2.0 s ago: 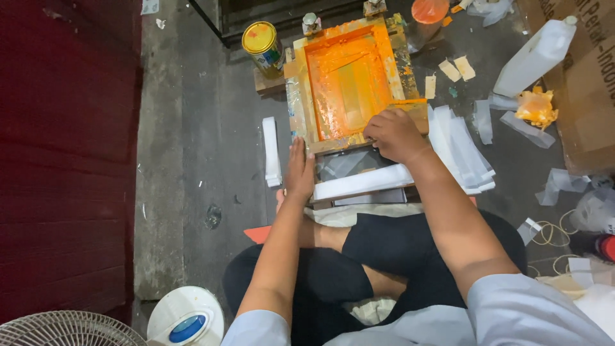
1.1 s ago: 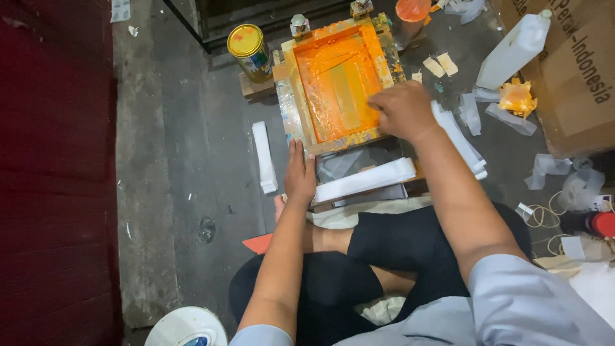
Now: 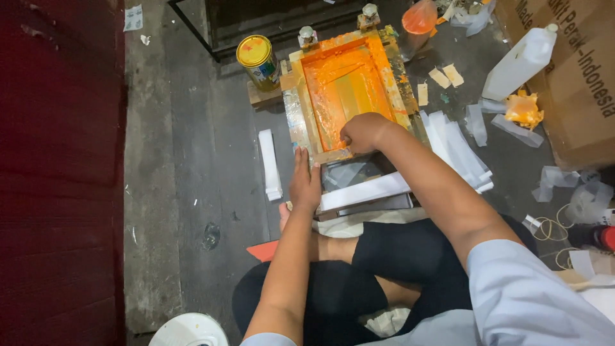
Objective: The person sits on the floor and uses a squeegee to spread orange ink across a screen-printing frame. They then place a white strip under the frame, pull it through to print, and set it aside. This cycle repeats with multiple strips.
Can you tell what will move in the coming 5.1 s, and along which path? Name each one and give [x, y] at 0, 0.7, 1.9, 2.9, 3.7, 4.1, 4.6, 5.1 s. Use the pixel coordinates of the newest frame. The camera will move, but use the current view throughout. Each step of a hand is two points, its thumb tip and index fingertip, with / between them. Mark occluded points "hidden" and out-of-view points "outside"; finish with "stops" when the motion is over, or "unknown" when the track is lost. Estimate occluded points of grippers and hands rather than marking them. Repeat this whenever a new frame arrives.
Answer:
wooden squeegee: [350, 142] [350, 103] [355, 134] [356, 133] [356, 139] [354, 105] [349, 102] [354, 120]
right hand: [351, 147]/[351, 144] [347, 114]/[337, 106] [358, 139]/[353, 139] [363, 140]/[355, 136] [364, 146]/[355, 143] [356, 110]/[344, 97] [347, 108]/[340, 105] [357, 125]/[353, 127]

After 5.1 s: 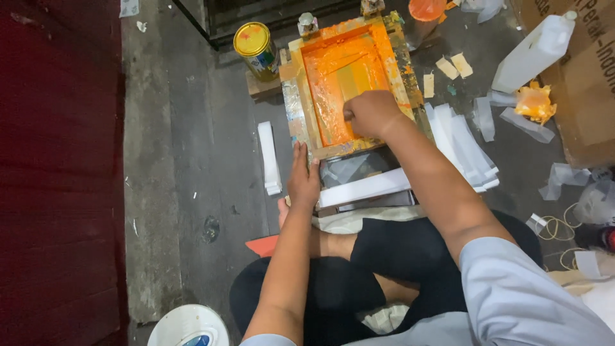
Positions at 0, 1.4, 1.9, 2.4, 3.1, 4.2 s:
wooden squeegee: [356, 115] [347, 95] [354, 135] [348, 85] [354, 138] [351, 133]
right hand: [358, 121]/[354, 123] [344, 109]/[336, 97] [358, 140]/[353, 141] [350, 94]/[338, 88] [357, 145]/[348, 140] [358, 143]/[349, 140]

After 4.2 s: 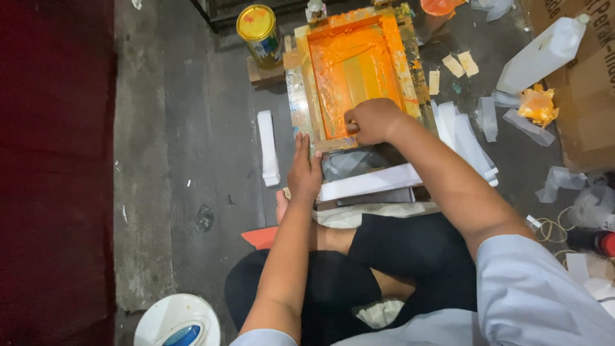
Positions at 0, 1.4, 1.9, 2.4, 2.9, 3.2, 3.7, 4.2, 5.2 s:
wooden squeegee: [357, 126] [356, 78] [355, 109] [357, 74] [362, 132] [414, 126] [439, 107] [420, 113] [424, 103]
left hand: [319, 153]/[307, 135] [318, 152]/[307, 135] [319, 153]/[308, 135] [319, 153]/[307, 135] [319, 152]/[307, 136] [318, 152]/[307, 136] [320, 152]/[309, 134] [319, 150]/[309, 135] [331, 167]/[326, 163]
right hand: [364, 137]/[355, 132] [348, 88]/[344, 87] [350, 117]/[347, 113] [351, 85]/[346, 79] [365, 142]/[358, 140] [414, 138]/[394, 124] [426, 120]/[410, 98] [406, 142]/[392, 112] [400, 135]/[398, 127]

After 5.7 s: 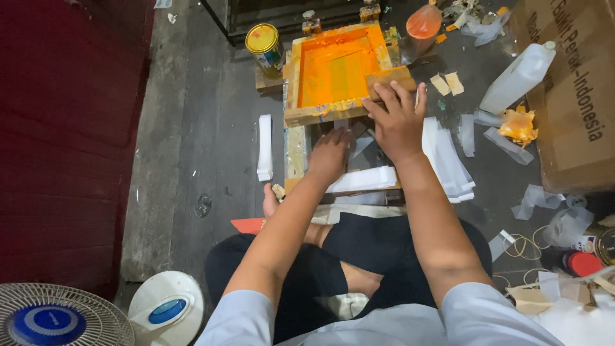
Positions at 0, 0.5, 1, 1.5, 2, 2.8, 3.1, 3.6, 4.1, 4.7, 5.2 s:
wooden squeegee: [390, 82] [391, 80] [389, 84] [388, 101] [385, 112] [388, 118] stops
orange-inked screen-printing frame: [339, 73] [339, 71] [339, 75] [343, 83] [343, 89] [341, 94] stops
translucent white strip: [341, 125] [342, 128] [338, 143] [337, 159] [319, 155] [320, 143] [330, 148] [323, 159] [317, 162] stops
left hand: [344, 153]/[349, 135] [338, 158]/[347, 148] [324, 171]/[334, 160] [311, 186]/[317, 175] [299, 184]/[298, 176] [303, 182]/[295, 179] [310, 188]/[300, 186] [300, 191]/[289, 186] [290, 190]/[285, 185] [288, 193]/[288, 182] [290, 190]/[283, 177]
right hand: [371, 110]/[364, 102] [372, 110]/[364, 99] [371, 116]/[365, 105] [371, 133]/[363, 118] [369, 142]/[358, 126] [316, 158]/[318, 160] [333, 137]/[337, 140] [350, 125]/[350, 121] [350, 131]/[347, 126] [348, 128]/[347, 129] [349, 131]/[350, 113]

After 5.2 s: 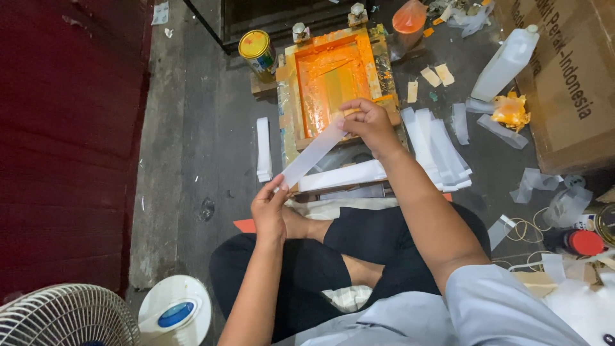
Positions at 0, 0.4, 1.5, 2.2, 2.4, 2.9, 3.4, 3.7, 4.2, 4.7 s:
translucent white strip: [312, 154] [306, 154] [278, 173] [239, 143] [243, 141] [253, 147] hidden hidden hidden hidden
left hand: [288, 187]/[280, 175] [284, 193]/[272, 180] [251, 205]/[248, 194] [242, 180]/[244, 172] [247, 176]/[247, 165] [255, 170]/[253, 162] [254, 170]/[252, 162] [258, 169]/[251, 159] [268, 174]/[258, 161] [266, 173]/[254, 161]
right hand: [341, 125]/[340, 108] [303, 155]/[302, 149] [303, 147]/[303, 146] [243, 118]/[236, 113] [246, 114]/[237, 112] [259, 123]/[252, 114] [253, 133]/[251, 116] [253, 135]/[250, 118] [254, 137]/[250, 119] [251, 140]/[249, 120]

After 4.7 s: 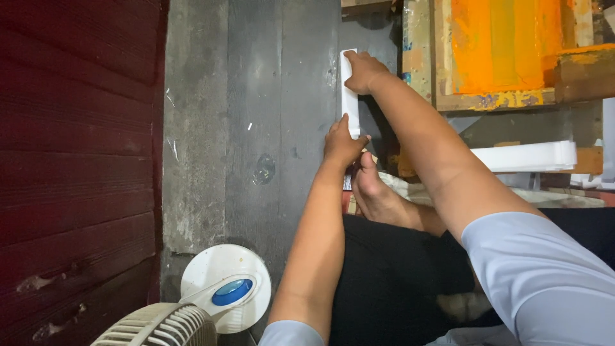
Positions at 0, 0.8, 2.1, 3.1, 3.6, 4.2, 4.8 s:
translucent white strip: hidden hidden hidden [526, 174] [563, 156] [568, 138] [614, 149]
left hand: [367, 136]/[344, 114] [391, 136]/[361, 115] [461, 185]/[461, 155] [477, 188]/[473, 160] [488, 165]/[492, 133] [554, 192]/[533, 179] [571, 208]/[567, 205]
right hand: [348, 83]/[345, 52] [459, 165]/[456, 126] [568, 185]/[556, 160] [581, 188]/[575, 165] outside/[612, 148] [575, 180]/[575, 166] outside

